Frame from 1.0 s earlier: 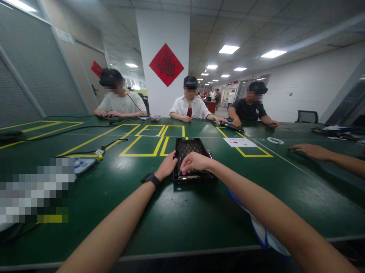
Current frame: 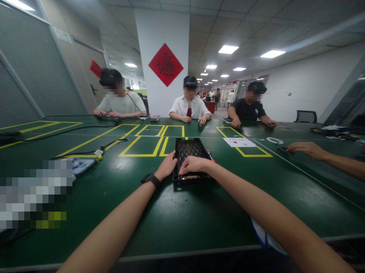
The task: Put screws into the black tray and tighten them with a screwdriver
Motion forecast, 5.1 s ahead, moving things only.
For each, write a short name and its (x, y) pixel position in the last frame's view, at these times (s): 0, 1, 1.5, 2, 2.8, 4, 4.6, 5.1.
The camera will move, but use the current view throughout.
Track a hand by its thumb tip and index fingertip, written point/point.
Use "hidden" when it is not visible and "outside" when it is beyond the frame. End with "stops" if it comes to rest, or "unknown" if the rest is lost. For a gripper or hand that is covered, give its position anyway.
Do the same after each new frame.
red and black screwdriver: (213, 160) (198, 145) (205, 150) (204, 148) (201, 149) (204, 148) (203, 146) (199, 149)
left hand: (176, 159)/(177, 151) (183, 157)/(185, 155) (192, 167)/(191, 169) (191, 167)/(191, 168) (192, 170)/(191, 170) (178, 161)/(180, 152) (190, 161)/(189, 160) (191, 166)/(191, 167)
right hand: (182, 174)/(181, 174) (196, 145)/(193, 148) (195, 153)/(194, 150) (201, 151)/(197, 148) (200, 151)/(195, 149) (203, 149)/(199, 148) stops

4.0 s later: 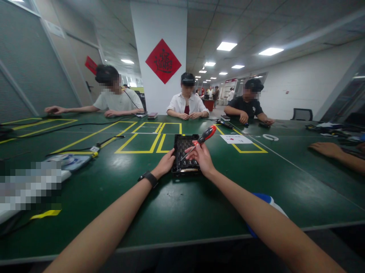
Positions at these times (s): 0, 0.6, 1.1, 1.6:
left hand: (175, 157)/(177, 149) (186, 156)/(185, 155) (187, 161)/(187, 162) (187, 161)/(186, 161)

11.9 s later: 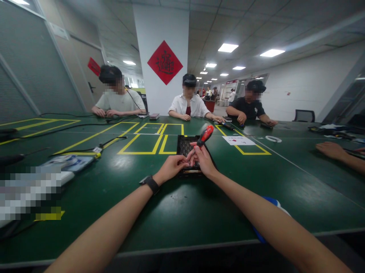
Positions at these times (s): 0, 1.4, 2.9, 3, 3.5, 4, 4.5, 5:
red and black screwdriver: (199, 143) (196, 142) (199, 143) (199, 143) (206, 142) stops
left hand: (189, 164)/(188, 165) (190, 164)/(188, 163) (189, 163)/(188, 166) (189, 163)/(189, 164) (185, 157)/(188, 155) (184, 156)/(187, 156) (183, 157)/(187, 157) (185, 160)/(187, 156)
right hand: (197, 147)/(192, 145) (195, 148)/(192, 145) (197, 146)/(192, 144) (197, 146)/(193, 145) (204, 142)/(201, 142) (202, 144)/(202, 144) (203, 143)/(202, 144) (207, 142)/(203, 143)

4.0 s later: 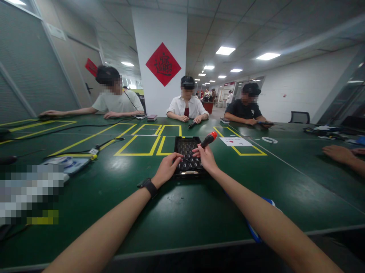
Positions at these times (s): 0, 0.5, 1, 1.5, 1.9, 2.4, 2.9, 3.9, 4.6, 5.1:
red and black screwdriver: (202, 146) (203, 145) (204, 145) (203, 146) (200, 147) (191, 157) (205, 144) (205, 144) (210, 144) (214, 148)
left hand: (181, 158)/(184, 157) (180, 159)/(184, 158) (182, 162)/(184, 157) (181, 160)/(184, 160) (181, 160)/(185, 160) (181, 161)/(184, 163) (181, 156)/(185, 156) (189, 164)/(194, 168) (188, 165)/(195, 168) (173, 160)/(173, 155)
right hand: (199, 145)/(198, 146) (200, 145)/(199, 145) (203, 144)/(200, 144) (201, 147)/(198, 145) (196, 151)/(193, 148) (186, 162)/(183, 159) (204, 147)/(200, 145) (205, 146)/(200, 146) (211, 145)/(206, 145) (213, 143)/(210, 147)

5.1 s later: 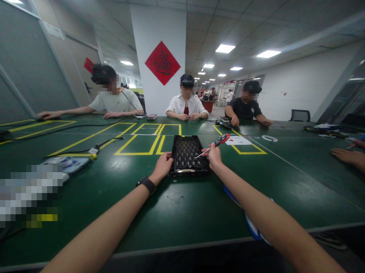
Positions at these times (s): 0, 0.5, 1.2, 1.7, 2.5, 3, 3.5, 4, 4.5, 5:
red and black screwdriver: (214, 146) (208, 139) (204, 142) (203, 141) (203, 142) (201, 141) (200, 141) (200, 140) (205, 142) (203, 140)
left hand: (172, 158)/(173, 154) (189, 157)/(189, 156) (194, 164)/(192, 164) (194, 164)/(191, 164) (193, 163)/(191, 162) (193, 163)/(191, 162) (193, 163)/(192, 162) (193, 163)/(191, 162) (191, 160)/(192, 161) (192, 162)/(194, 161)
right hand: (213, 142)/(210, 146) (207, 141)/(204, 142) (202, 144)/(198, 142) (202, 145)/(197, 141) (201, 145)/(197, 142) (200, 145)/(196, 141) (200, 145)/(196, 142) (201, 144)/(197, 142) (204, 144)/(198, 142) (203, 143)/(198, 140)

